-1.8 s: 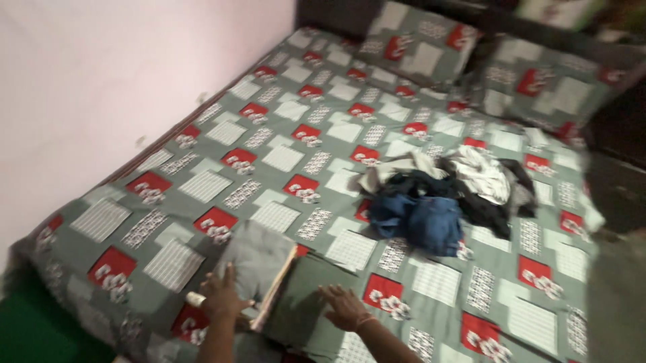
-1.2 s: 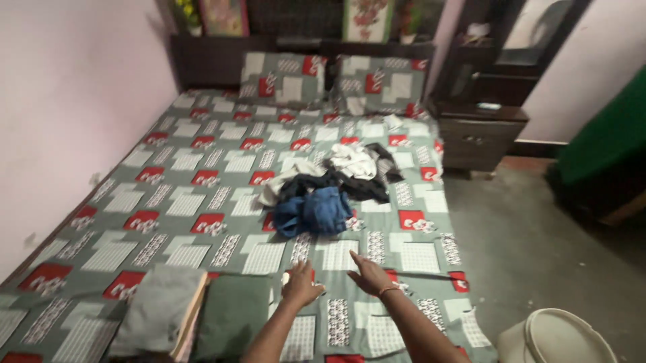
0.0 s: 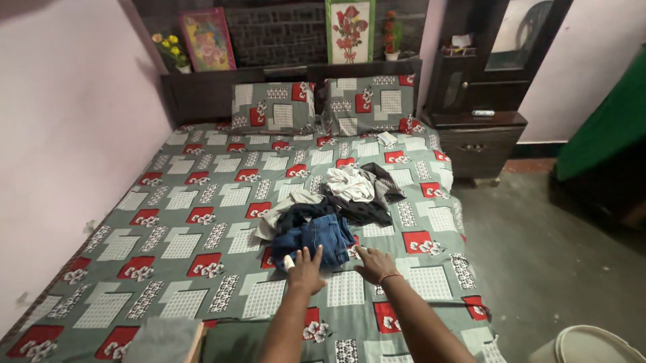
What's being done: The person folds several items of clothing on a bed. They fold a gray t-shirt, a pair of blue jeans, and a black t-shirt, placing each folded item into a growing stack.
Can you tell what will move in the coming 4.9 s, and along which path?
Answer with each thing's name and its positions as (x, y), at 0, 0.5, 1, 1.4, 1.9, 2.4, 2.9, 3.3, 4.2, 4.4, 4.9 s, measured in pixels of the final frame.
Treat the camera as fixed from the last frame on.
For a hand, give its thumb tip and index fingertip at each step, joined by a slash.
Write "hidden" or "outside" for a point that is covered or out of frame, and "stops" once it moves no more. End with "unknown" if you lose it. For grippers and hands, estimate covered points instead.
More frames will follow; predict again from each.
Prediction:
blue jeans: (313, 242) (313, 242) (313, 241) (314, 241) (311, 281) (325, 306) (327, 320) (339, 306) (361, 286) (394, 289) (394, 226)
left hand: (327, 285)/(319, 245) (327, 266)/(320, 237) (325, 267)/(316, 243) (339, 285)/(320, 247) (338, 311)/(338, 297) (307, 338)/(312, 326) (300, 332)/(308, 321) (268, 304)/(268, 266) (200, 273)/(229, 253) (204, 257)/(229, 238) (302, 124)/(307, 115)
right hand: (355, 268)/(357, 246) (341, 258)/(345, 241) (327, 259)/(335, 252) (320, 262)/(325, 250) (344, 321)/(354, 290) (386, 329)/(373, 311) (393, 334)/(392, 320) (436, 324)/(429, 306) (541, 268)/(528, 243) (608, 255)/(592, 230) (539, 113)/(536, 107)

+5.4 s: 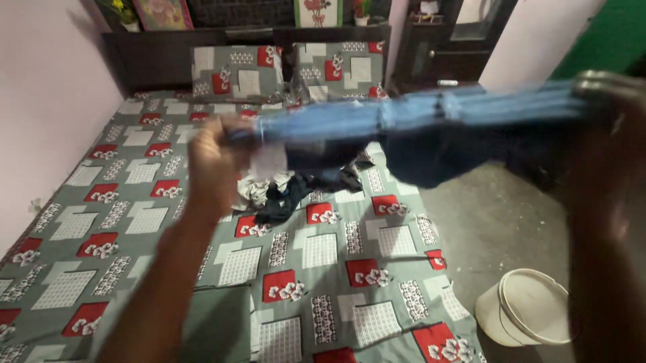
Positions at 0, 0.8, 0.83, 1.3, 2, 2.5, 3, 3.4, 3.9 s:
blue jeans: (404, 131) (346, 287) (346, 287) (339, 307) (340, 310) (339, 311) (342, 305) (340, 304) (341, 297)
left hand: (250, 146)/(245, 134) (275, 362)/(273, 337) (274, 359)/(272, 341) outside outside outside outside outside outside
right hand: (572, 112)/(566, 106) outside outside outside outside (356, 333)/(350, 319) (351, 303)/(350, 303) (352, 304)/(348, 304) (348, 296)/(345, 292)

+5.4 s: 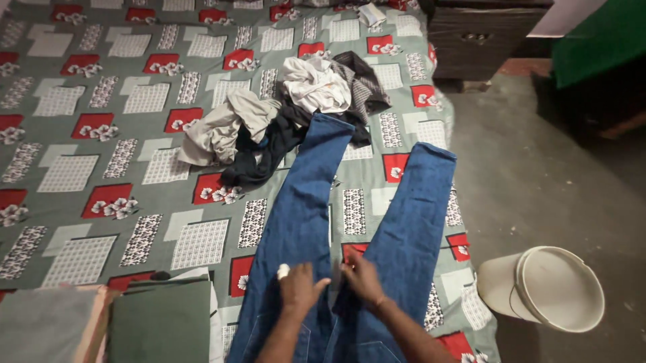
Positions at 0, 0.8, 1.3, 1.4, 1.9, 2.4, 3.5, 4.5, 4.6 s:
blue jeans: (341, 282) (312, 234) (357, 232) (359, 230) (362, 224) (362, 224) (362, 224) (358, 230) (356, 227)
left hand: (328, 283)/(306, 261) (331, 275)/(324, 255) (339, 276)/(331, 252) (340, 273)/(333, 248) (325, 267)/(328, 251) (320, 258)/(328, 244) (325, 253)/(333, 244) (319, 256)/(326, 244) (319, 256)/(327, 243)
right hand: (342, 266)/(346, 249) (324, 144)/(326, 144) (385, 130)/(400, 119) (379, 136)/(397, 117) (321, 237)/(309, 219) (340, 167)/(341, 149) (339, 170)/(338, 149) (413, 146)/(426, 142) (411, 146)/(421, 144)

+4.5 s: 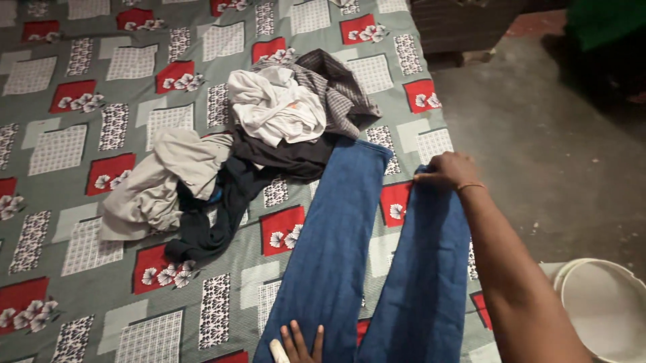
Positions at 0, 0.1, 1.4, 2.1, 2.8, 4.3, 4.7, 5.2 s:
blue jeans: (358, 287) (356, 287) (354, 329) stops
left hand: (314, 336)/(320, 323) (313, 333)/(320, 320) (308, 333)/(316, 314) outside/(323, 332) outside outside outside outside
right hand: (416, 179)/(433, 170) (415, 180)/(427, 174) (405, 202)/(419, 174) outside outside/(366, 361) outside/(344, 328) outside/(342, 334) (326, 357)/(339, 323)

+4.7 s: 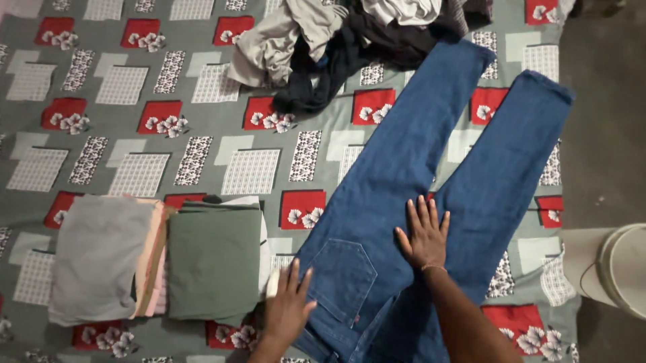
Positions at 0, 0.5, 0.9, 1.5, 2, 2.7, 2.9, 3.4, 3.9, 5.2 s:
blue jeans: (419, 217) (419, 217) (414, 217) (404, 230) (407, 229) (407, 229) (407, 229) (407, 229) (407, 229) (413, 183)
left hand: (315, 305)/(303, 268) (284, 306)/(264, 288) (274, 312)/(271, 312) (300, 329)/(292, 309) (316, 346)/(293, 287) outside/(359, 331) outside/(379, 357) outside/(338, 340) (321, 266)/(305, 237) (314, 223)/(307, 207)
right hand: (397, 231)/(411, 204) (392, 219)/(409, 196) (302, 270)/(316, 234) (296, 308)/(296, 271) (355, 300)/(358, 267) outside/(384, 340) outside/(389, 352) outside/(394, 352) (383, 258)/(379, 231) (437, 64)/(428, 56)

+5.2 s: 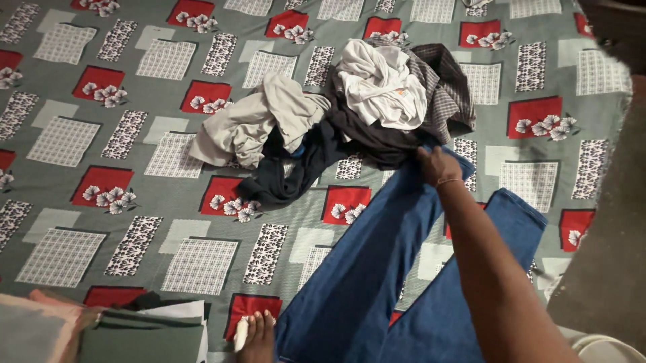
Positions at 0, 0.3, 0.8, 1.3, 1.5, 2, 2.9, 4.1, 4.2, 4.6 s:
blue jeans: (389, 297) (391, 308) (444, 337) (454, 352) (457, 358) (457, 358) (436, 342) outside outside outside
left hand: (272, 324)/(267, 304) (282, 341)/(266, 309) outside/(317, 357) outside outside outside/(322, 337) outside/(315, 323) outside outside outside
right hand: (427, 160)/(419, 148) (453, 169)/(449, 167) (534, 214)/(534, 203) (540, 241)/(562, 220) (479, 267)/(500, 242) (470, 275)/(495, 251) (479, 218)/(500, 214) outside outside outside

